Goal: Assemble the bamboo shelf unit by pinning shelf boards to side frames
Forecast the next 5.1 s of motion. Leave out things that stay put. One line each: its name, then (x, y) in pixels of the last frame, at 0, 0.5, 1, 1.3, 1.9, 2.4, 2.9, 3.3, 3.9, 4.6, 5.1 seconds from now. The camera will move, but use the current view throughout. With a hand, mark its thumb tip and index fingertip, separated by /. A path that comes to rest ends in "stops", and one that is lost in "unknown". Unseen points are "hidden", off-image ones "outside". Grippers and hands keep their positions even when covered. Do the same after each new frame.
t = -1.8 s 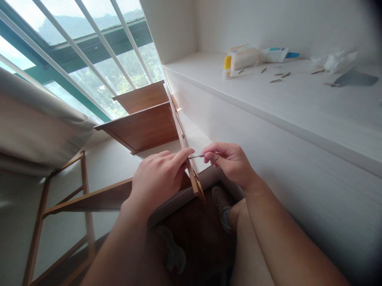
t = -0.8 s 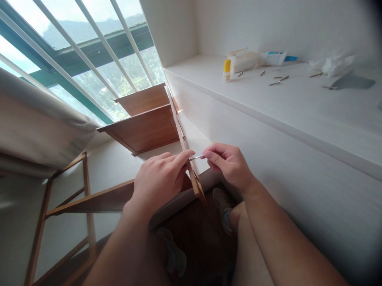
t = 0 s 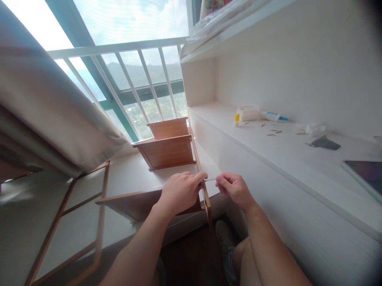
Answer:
small metal hex key: (212, 180) (211, 179) (211, 185) (211, 185) (213, 180) (214, 180) (215, 179) (221, 175) (216, 179) (216, 177) (220, 173)
right hand: (217, 177)/(217, 187) (215, 174)/(214, 183) (214, 182)/(215, 192) (215, 184)/(215, 193) (216, 179)/(215, 185) (218, 176)/(221, 192) (220, 177)/(220, 186) (227, 172)/(222, 179) (221, 179)/(218, 183) (220, 176)/(217, 179) (225, 171)/(221, 178)

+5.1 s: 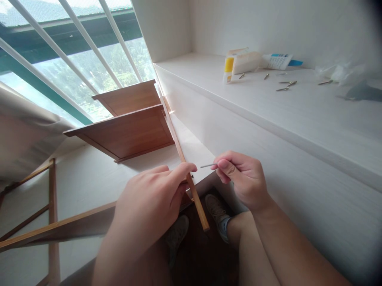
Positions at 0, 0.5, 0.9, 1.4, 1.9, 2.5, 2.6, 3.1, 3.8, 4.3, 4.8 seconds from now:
small metal hex key: (210, 165) (204, 172) (202, 174) (198, 175) (200, 175) (200, 176) (201, 172) (202, 174) (199, 174) stops
right hand: (219, 162)/(212, 172) (211, 172)/(205, 176) (211, 174)/(204, 176) (208, 174)/(201, 177) (209, 171)/(204, 179) (209, 171)/(205, 181) (213, 169)/(207, 177) (210, 173)/(204, 176) (208, 172)/(202, 174) (207, 175)/(199, 174) (208, 169)/(202, 178)

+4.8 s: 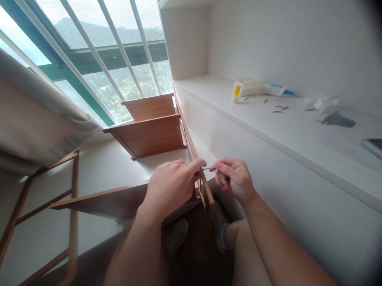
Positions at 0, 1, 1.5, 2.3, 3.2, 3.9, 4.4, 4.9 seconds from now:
right hand: (217, 164)/(212, 171) (217, 167)/(212, 167) (216, 166)/(210, 167) (223, 163)/(217, 166) (216, 167)/(210, 167) (216, 167)/(208, 167) (216, 165)/(207, 167) (217, 164)/(209, 175)

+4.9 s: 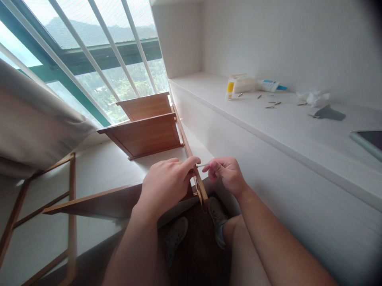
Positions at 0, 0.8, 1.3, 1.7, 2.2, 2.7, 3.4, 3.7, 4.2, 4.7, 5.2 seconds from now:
right hand: (211, 161)/(204, 173) (215, 158)/(211, 174) (212, 164)/(209, 177) (210, 164)/(207, 176) (209, 163)/(205, 171) (210, 161)/(205, 172) (210, 164)/(202, 167) (209, 165)/(202, 167) (209, 165)/(201, 168) (211, 161)/(204, 171) (216, 159)/(209, 164)

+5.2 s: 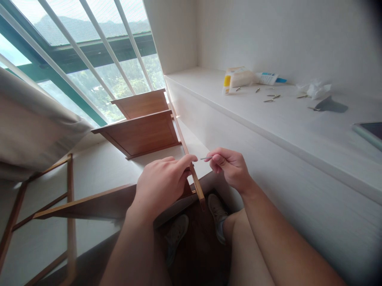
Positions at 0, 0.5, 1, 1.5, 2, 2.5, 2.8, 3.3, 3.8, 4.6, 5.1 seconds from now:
small metal hex key: (206, 158) (200, 163) (200, 163) (201, 164) (200, 164) (201, 163) (200, 163) (201, 163) (209, 153) (200, 163) (200, 163)
right hand: (212, 157)/(205, 162) (206, 162)/(199, 165) (205, 163)/(198, 165) (207, 159)/(200, 170) (206, 160)/(200, 167) (207, 158)/(202, 170) (207, 158)/(201, 168) (207, 156)/(201, 168) (218, 149)/(210, 161) (206, 162)/(199, 164) (206, 163)/(198, 165)

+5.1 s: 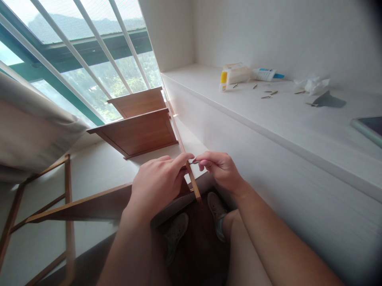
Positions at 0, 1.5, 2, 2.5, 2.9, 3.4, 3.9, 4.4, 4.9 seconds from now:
small metal hex key: (196, 162) (197, 161) (196, 162) (197, 162) (198, 161) (197, 159) (198, 160) (204, 156) (198, 161)
right hand: (202, 162)/(194, 164) (203, 159)/(197, 164) (201, 161)/(195, 164) (201, 154)/(198, 169) (202, 153)/(200, 169) (202, 153)/(199, 165) (203, 156)/(199, 165) (210, 155)/(212, 167) (204, 160)/(211, 170)

